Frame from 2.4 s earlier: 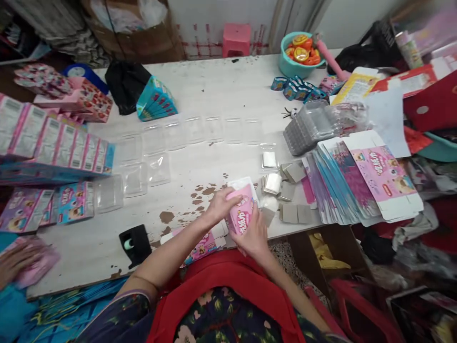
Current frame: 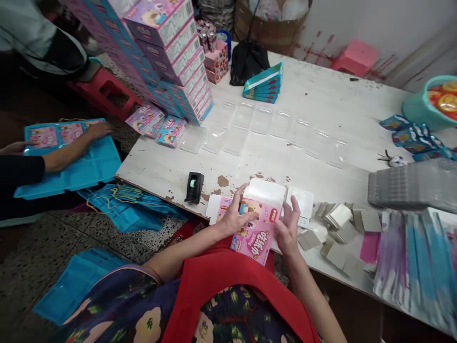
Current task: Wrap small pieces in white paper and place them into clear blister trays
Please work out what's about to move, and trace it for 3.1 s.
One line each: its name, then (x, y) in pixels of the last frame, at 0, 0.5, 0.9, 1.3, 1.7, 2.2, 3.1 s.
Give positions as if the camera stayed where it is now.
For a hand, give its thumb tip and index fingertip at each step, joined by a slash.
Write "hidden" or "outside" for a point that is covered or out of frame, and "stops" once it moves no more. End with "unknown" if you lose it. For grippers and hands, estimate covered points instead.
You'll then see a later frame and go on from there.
pink printed box: (256, 227) (211, 241) (193, 238) (189, 245) (198, 233) (205, 225) (179, 213)
left hand: (258, 215)/(248, 189) (224, 201)/(227, 199) (211, 195)/(220, 191) (208, 206)/(214, 206) (189, 202)/(195, 199) (190, 200)/(189, 199) (197, 205)/(193, 194)
right hand: (275, 219)/(281, 198) (232, 204)/(234, 200) (218, 204)/(216, 200) (212, 207)/(213, 206) (207, 202)/(212, 193) (200, 218)/(198, 200) (196, 210)/(203, 191)

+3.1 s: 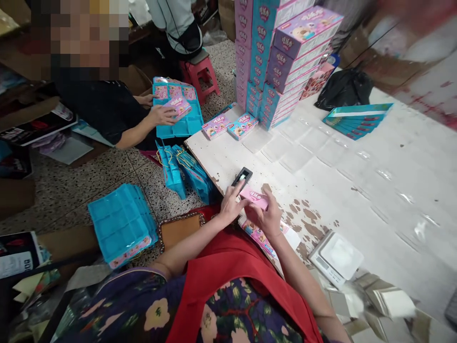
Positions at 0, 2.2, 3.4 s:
pink printed box: (255, 198) (236, 164) (236, 164)
flat pink carton blanks: (270, 240) (278, 233) (380, 285)
right hand: (251, 202)/(261, 189) (280, 234)/(282, 232) (352, 275)/(349, 269)

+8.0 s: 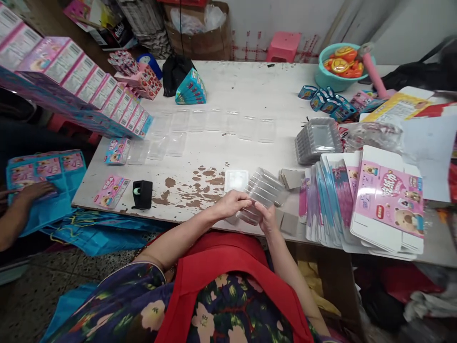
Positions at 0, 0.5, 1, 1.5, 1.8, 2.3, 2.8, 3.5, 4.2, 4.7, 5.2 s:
stack of clear blister trays: (261, 195) (235, 198) (276, 201) (288, 202) (285, 202) (279, 196) (261, 201) (279, 197) (272, 190) (266, 189) (266, 189)
clear blister tray: hidden hidden (251, 158) (264, 154) (264, 154) (269, 152) stops
left hand: (254, 204)/(252, 210) (233, 209)/(224, 207) (247, 145)/(242, 147) (259, 150)/(255, 152) (260, 156)/(254, 150) (270, 203)/(268, 206) (255, 203)/(251, 206) unknown
right hand: (255, 203)/(257, 193) (227, 211)/(234, 200) (277, 209)/(281, 205) (286, 212)/(291, 204) (283, 211)/(287, 203) (264, 202)/(271, 195) (253, 208)/(255, 201) (276, 201)/(282, 197) (264, 197)/(267, 192) (259, 197)/(262, 192) (260, 195)/(262, 190)

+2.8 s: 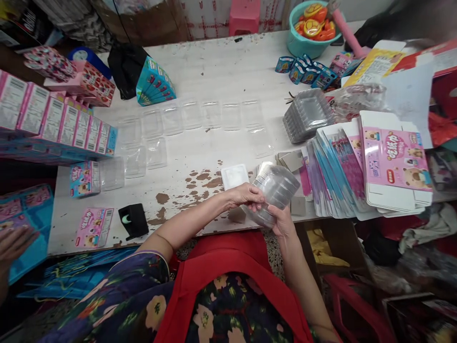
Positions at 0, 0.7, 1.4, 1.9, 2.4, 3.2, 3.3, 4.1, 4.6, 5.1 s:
stack of clear blister trays: (273, 194) (288, 184) (282, 180) (275, 181) (275, 180) (278, 179) (279, 177) (280, 181) (275, 178) (269, 181)
right hand: (266, 205)/(265, 196) (287, 190)/(290, 183) (276, 190)/(275, 183) (271, 192)/(270, 184) (272, 190)/(269, 182) (268, 187)/(270, 178) (265, 188)/(270, 178) (276, 186)/(279, 179) (267, 188)/(267, 180) (259, 191)/(263, 184)

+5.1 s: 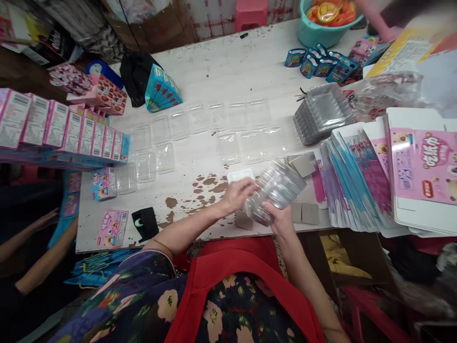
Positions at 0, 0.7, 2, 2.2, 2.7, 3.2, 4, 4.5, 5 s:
stack of clear blister trays: (276, 192) (274, 195) (243, 197) (242, 196) (244, 197) (240, 199) (221, 201) (235, 204) (242, 208)
left hand: (251, 181)/(252, 184) (202, 152)/(200, 152) (234, 205)/(231, 206) (232, 206)/(228, 206) (172, 157)/(169, 161) (186, 160)/(184, 156) (213, 219)/(210, 218) (189, 190)/(188, 193) unknown

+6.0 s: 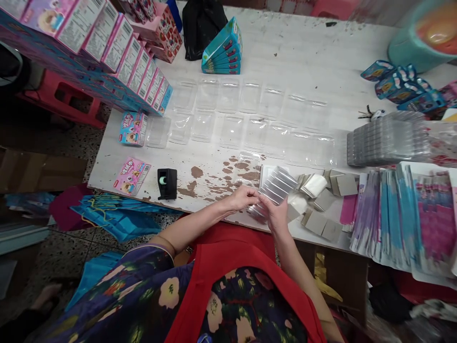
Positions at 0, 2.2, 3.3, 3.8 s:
stack of clear blister trays: (273, 191) (250, 189) (243, 194) (206, 183)
left hand: (261, 201)/(258, 202) (244, 204)/(239, 203) (236, 212)/(238, 208) (196, 200)/(193, 200)
right hand: (262, 196)/(274, 186) (240, 197)/(252, 184) (236, 207)/(245, 188) (200, 192)/(210, 182)

